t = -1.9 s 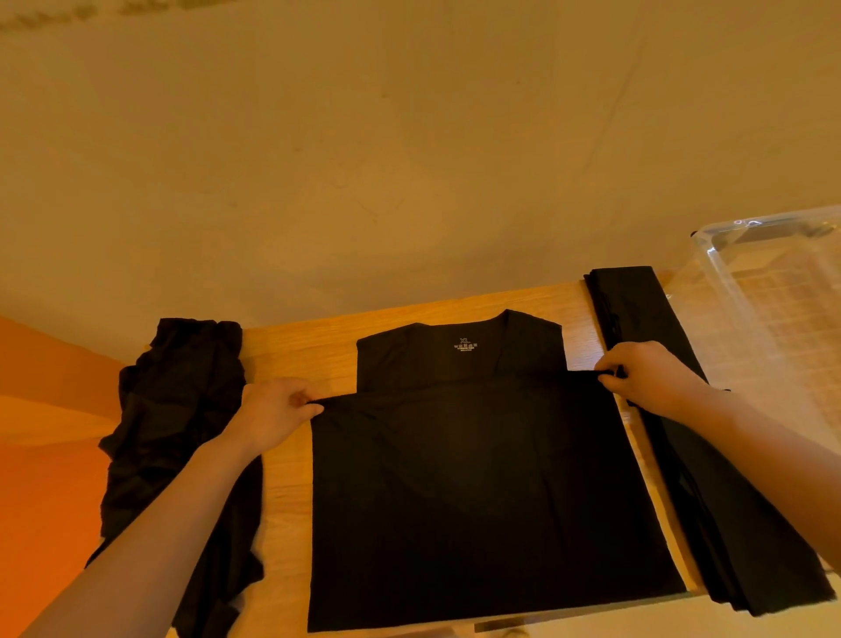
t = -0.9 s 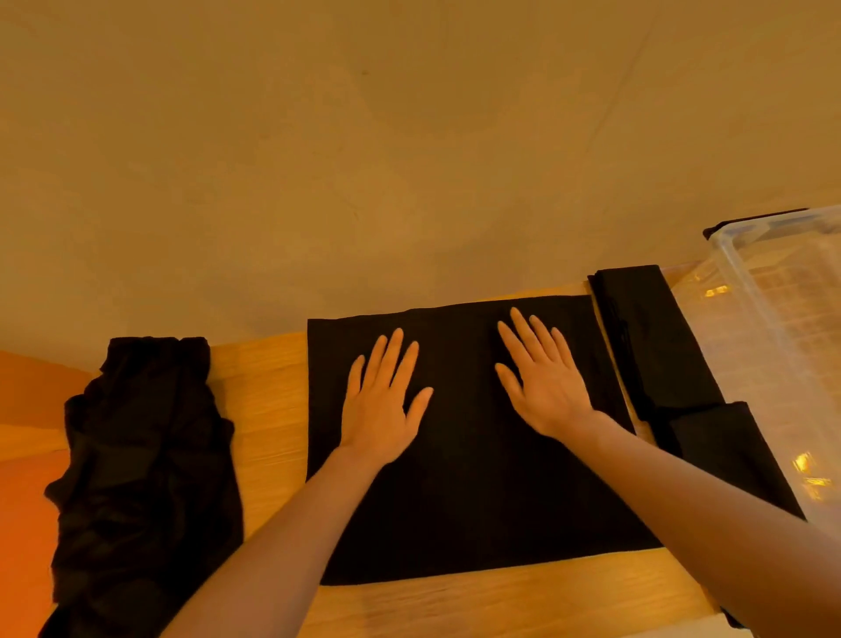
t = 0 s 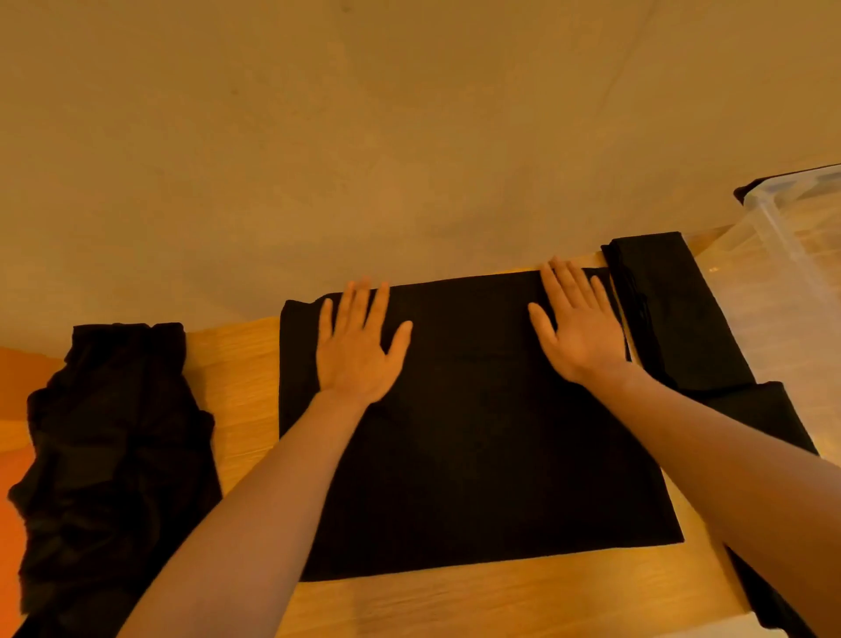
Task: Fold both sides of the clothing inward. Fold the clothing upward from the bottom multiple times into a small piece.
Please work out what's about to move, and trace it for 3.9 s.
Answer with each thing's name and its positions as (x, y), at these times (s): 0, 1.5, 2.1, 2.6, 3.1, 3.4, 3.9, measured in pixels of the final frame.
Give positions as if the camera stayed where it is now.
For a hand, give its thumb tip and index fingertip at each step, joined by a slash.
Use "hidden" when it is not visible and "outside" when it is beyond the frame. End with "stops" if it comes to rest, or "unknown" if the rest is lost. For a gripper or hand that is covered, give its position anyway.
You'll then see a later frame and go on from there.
black sleeveless shirt: (467, 421) (473, 491) (477, 548) (495, 612) outside (518, 634) (482, 476)
left hand: (404, 323)/(380, 283) outside/(309, 580) outside outside outside outside (254, 435)/(252, 418)
right hand: (535, 304)/(548, 263) (640, 593)/(640, 501) (720, 611)/(672, 565) outside outside (765, 570)/(752, 565) (667, 364)/(653, 364)

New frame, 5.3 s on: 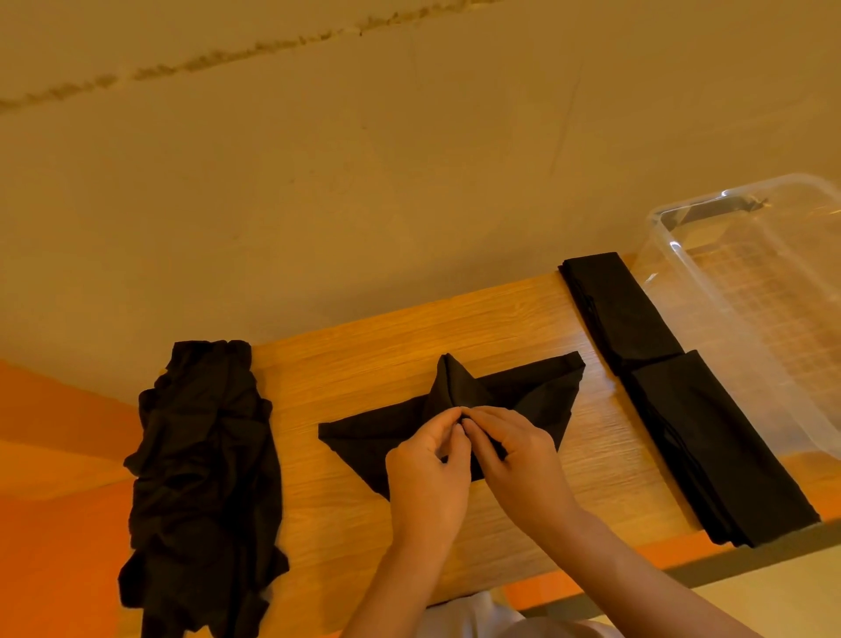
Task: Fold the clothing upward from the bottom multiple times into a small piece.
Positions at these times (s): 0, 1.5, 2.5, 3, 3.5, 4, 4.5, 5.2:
black sleeveless shirt: (457, 401) (448, 386) (412, 276) (382, 199) (428, 375) (467, 479) (469, 487) (466, 479)
left hand: (463, 424)/(464, 398) (403, 323)/(406, 323) (299, 184)/(288, 192) (280, 159)/(272, 154) (375, 461)/(375, 443) (419, 612)/(419, 593) (467, 560)/(447, 514) (450, 522)/(424, 480)
right hand: (467, 425)/(452, 409) (524, 395)/(508, 384) (527, 141)/(508, 144) (490, 104)/(479, 104) (529, 432)/(515, 419) (589, 568)/(570, 546) (507, 562)/(490, 516) (510, 503)/(511, 452)

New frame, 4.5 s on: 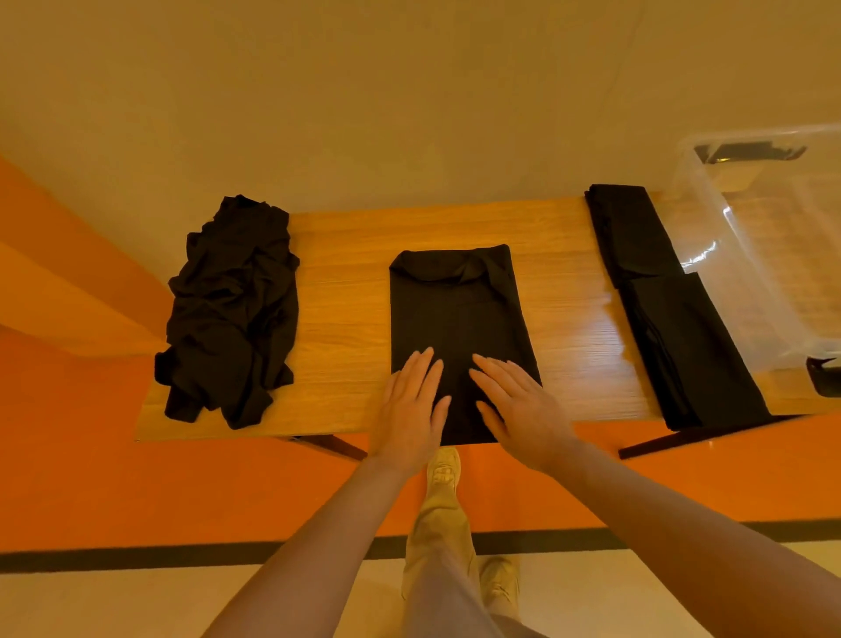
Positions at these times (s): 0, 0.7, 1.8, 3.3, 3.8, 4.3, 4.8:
black sleeveless shirt: (460, 339) (459, 340) (472, 321) (476, 313) (481, 337) (496, 359) (487, 344)
left hand: (446, 394)/(436, 363) (437, 368)/(421, 338) (450, 265)/(435, 234) (443, 413)/(431, 376) (416, 449)/(431, 427) (421, 429)/(430, 418) (422, 356)/(421, 349)
right hand: (480, 399)/(473, 371) (493, 363)/(504, 328) (482, 259)/(497, 235) (528, 401)/(524, 371) (563, 449)/(542, 417) (580, 418)/(572, 412) (559, 353)/(555, 353)

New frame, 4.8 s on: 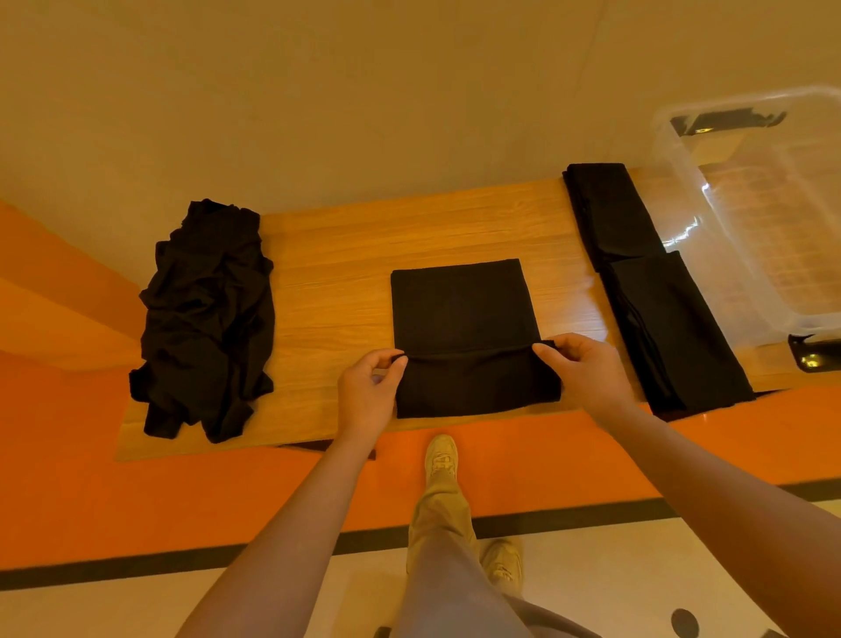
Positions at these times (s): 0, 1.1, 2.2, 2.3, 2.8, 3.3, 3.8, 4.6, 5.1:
black sleeveless shirt: (467, 339) (467, 340) (469, 335) (468, 321) (468, 319) (466, 319) (465, 330) (470, 345) (473, 328)
left hand: (400, 356)/(399, 349) (441, 385)/(422, 350) (412, 261)/(415, 255) (411, 247)/(412, 237) (407, 332)/(419, 312) (422, 317)/(425, 310) (450, 333)/(442, 298) (436, 310)/(440, 288) (442, 283)/(435, 258)
right hand: (540, 345)/(536, 345) (504, 376)/(522, 340) (507, 261)/(505, 254) (510, 249)/(507, 240) (531, 312)/(519, 299) (515, 318)/(509, 308) (481, 318)/(502, 286) (510, 335)/(518, 307) (517, 328)/(527, 322)

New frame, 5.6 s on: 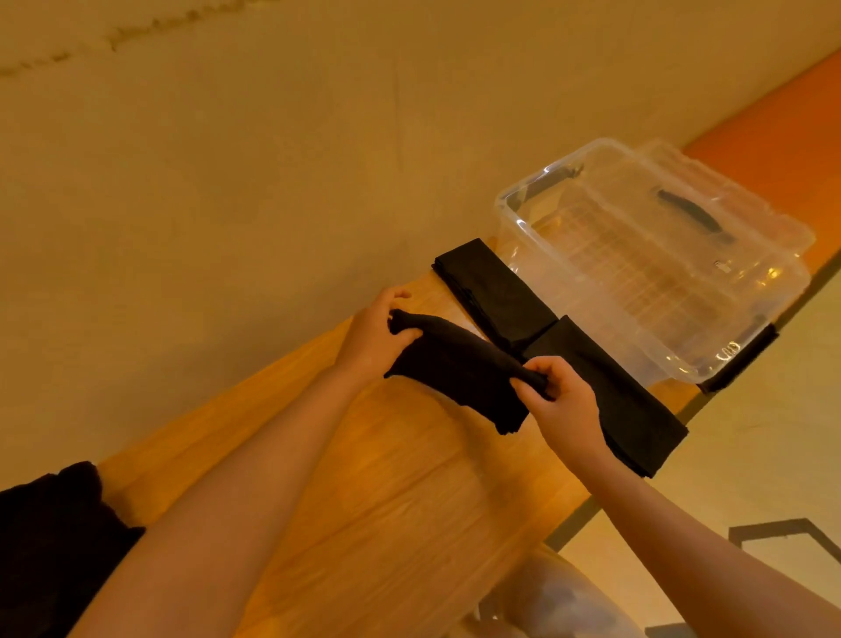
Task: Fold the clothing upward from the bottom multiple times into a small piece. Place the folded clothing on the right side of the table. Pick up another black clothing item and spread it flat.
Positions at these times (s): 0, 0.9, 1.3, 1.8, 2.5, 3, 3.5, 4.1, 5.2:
black sleeveless shirt: (460, 368) (497, 297) (498, 293) (480, 291) (480, 291) (480, 291) hidden hidden hidden
black garment: (53, 553) (53, 553) (53, 553) (53, 553) (53, 553) (53, 553) (53, 553) outside outside
left hand: (420, 329)/(411, 293) (479, 244)/(469, 225) (494, 292)/(488, 263) (477, 323)/(471, 305) (328, 495)/(311, 474) outside/(185, 630) outside outside outside
right hand: (516, 382)/(518, 369) (550, 310)/(564, 305) (505, 327)/(521, 299) (491, 357)/(501, 334) (377, 469)/(367, 442) (301, 576)/(291, 556) (303, 624)/(268, 610) outside/(256, 614) (42, 561)/(16, 583)

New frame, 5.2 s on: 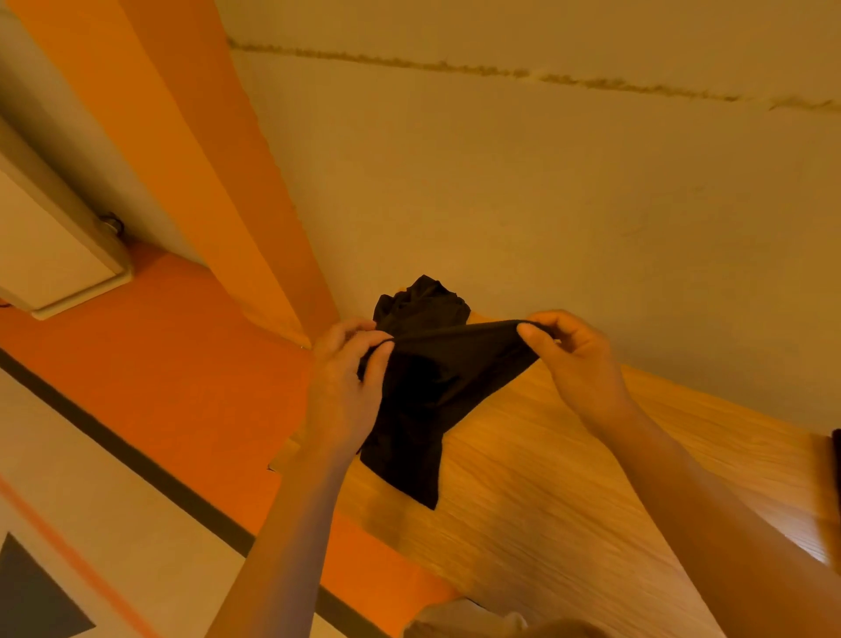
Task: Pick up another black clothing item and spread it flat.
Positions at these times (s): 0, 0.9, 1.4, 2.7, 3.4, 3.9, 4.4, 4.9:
black garment: (427, 375) (454, 394) (457, 392) (437, 390) (459, 390) (423, 371) (421, 373) (432, 381)
left hand: (389, 343)/(391, 335) (440, 280)/(460, 299) (422, 312)/(430, 312) (408, 324)/(414, 314) (476, 380)/(488, 345) (384, 312)/(404, 302) (352, 321)/(365, 314) (403, 347)/(411, 325)
right hand: (524, 325)/(516, 323) (442, 376)/(448, 326) (482, 326)/(476, 327) (479, 423)/(491, 429) (481, 368)/(475, 360) (496, 381)/(491, 377) (526, 357)/(520, 345) (520, 362)/(507, 336)

